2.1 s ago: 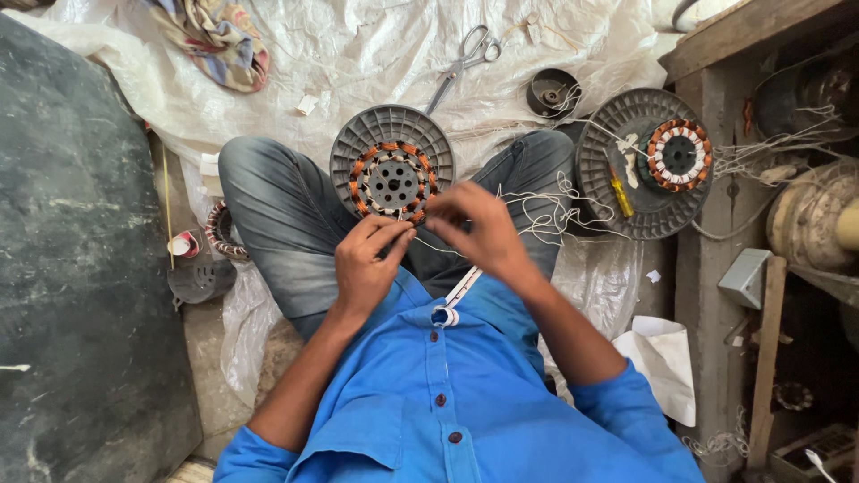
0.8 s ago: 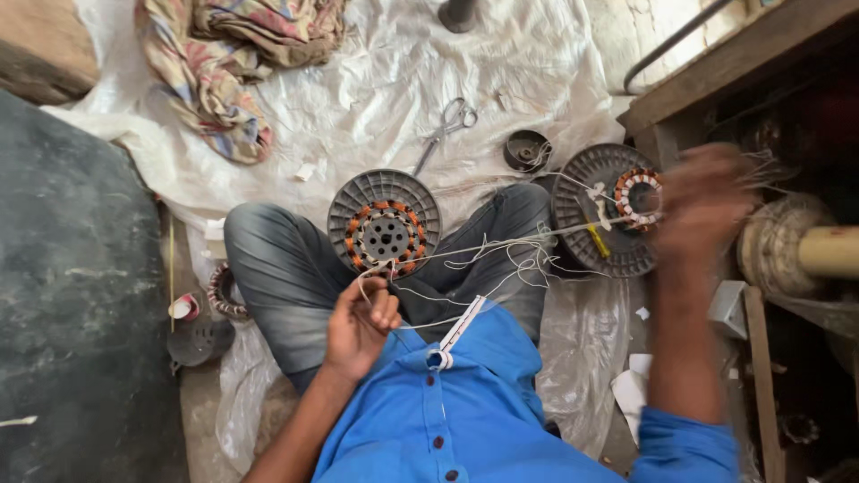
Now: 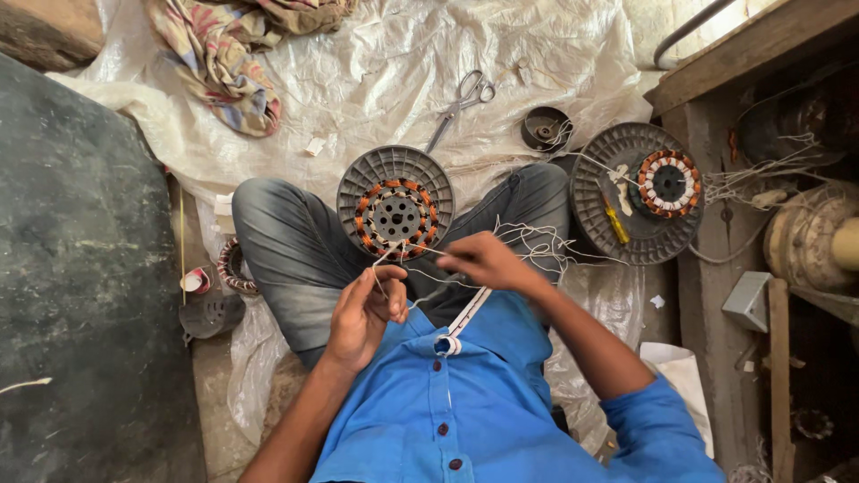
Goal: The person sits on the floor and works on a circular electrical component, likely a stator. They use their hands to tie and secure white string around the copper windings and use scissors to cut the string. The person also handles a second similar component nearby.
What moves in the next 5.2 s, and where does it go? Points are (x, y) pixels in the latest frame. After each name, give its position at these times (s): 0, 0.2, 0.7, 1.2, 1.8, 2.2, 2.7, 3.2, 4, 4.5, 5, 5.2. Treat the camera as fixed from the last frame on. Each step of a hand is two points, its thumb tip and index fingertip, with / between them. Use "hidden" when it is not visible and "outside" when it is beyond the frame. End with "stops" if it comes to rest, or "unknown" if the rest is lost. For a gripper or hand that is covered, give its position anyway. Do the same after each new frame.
white string: (490, 252) (489, 237) (456, 248) (476, 220) (458, 271) (468, 220) (505, 248) (473, 224) (485, 237) (506, 241) stops
left hand: (365, 269)/(402, 277) (364, 265)/(399, 271) (379, 275)/(416, 281) (362, 273)/(398, 277) (367, 308)/(398, 312) (331, 328)/(373, 312) (337, 344)/(385, 325) (344, 339)/(388, 321) (353, 278)/(387, 275) (363, 245)/(395, 255) (393, 157)/(406, 170) (398, 148)/(388, 150)
right hand: (450, 262)/(457, 261) (631, 193)/(628, 188) (505, 222)/(509, 203) (611, 192)/(608, 184) (441, 253)/(454, 247) (678, 158)/(669, 159) (442, 261)/(445, 251) (580, 189)/(588, 179) (573, 201)/(579, 190) (401, 260)/(403, 244) (425, 250)/(434, 241) (435, 249)/(449, 241)

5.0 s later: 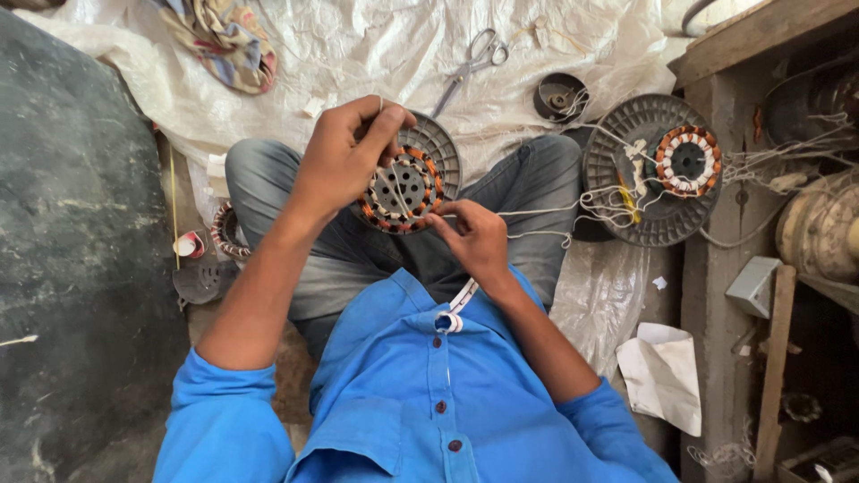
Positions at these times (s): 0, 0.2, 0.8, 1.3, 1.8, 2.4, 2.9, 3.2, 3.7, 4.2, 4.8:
white string: (517, 213) (521, 210) (510, 242) (532, 274) (504, 233) (526, 223) (522, 237) (513, 253) (533, 233) (531, 230) (522, 233)
left hand: (399, 114)/(412, 129) (404, 104)/(393, 106) (435, 123)/(430, 103) (385, 221)/(383, 207) (389, 220)/(385, 213) (391, 219)/(385, 210) (389, 219)/(383, 209) (390, 222)/(383, 211) (398, 222)/(394, 215) (395, 225)/(388, 211) (391, 218)/(385, 209)
right hand: (429, 218)/(438, 209) (439, 218)/(454, 210) (503, 267)/(498, 269) (557, 317)/(560, 307) (528, 226)/(530, 212) (425, 230)/(443, 217) (455, 316)/(448, 306) (502, 346)/(495, 336) (439, 245)/(453, 224) (407, 249)/(403, 248) (497, 241)/(497, 240)

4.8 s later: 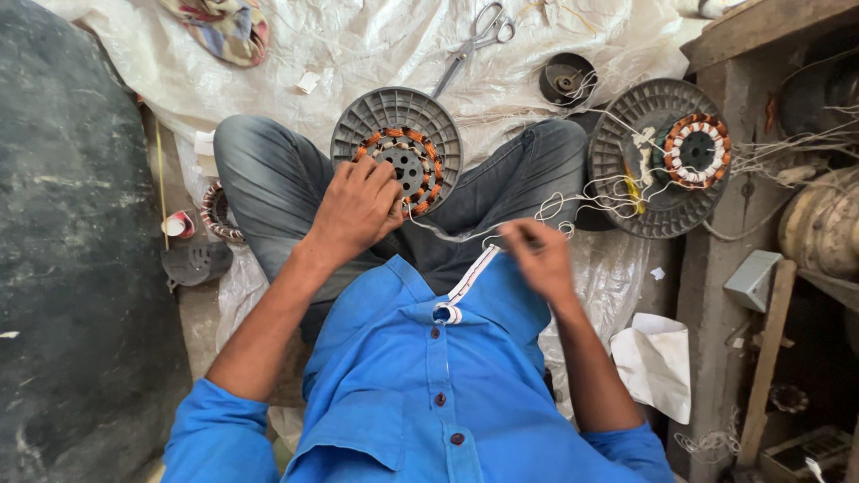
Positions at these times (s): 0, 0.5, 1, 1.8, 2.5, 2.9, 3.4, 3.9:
white string: (530, 221) (540, 221) (538, 224) (545, 217) (570, 210) (558, 205) (550, 211) (550, 210)
left hand: (396, 202)/(390, 193) (399, 201)/(392, 192) (397, 206)/(390, 193) (409, 205)/(403, 187) (428, 225)/(437, 214) (429, 241)/(437, 227) (425, 246)/(424, 238) (435, 267)/(434, 259)
right hand: (504, 229)/(503, 228) (424, 221)/(433, 209) (432, 252)/(423, 240) (421, 259)/(412, 243) (433, 263)/(434, 248) (434, 263)/(437, 250) (461, 252)/(457, 241) (481, 232)/(478, 218)

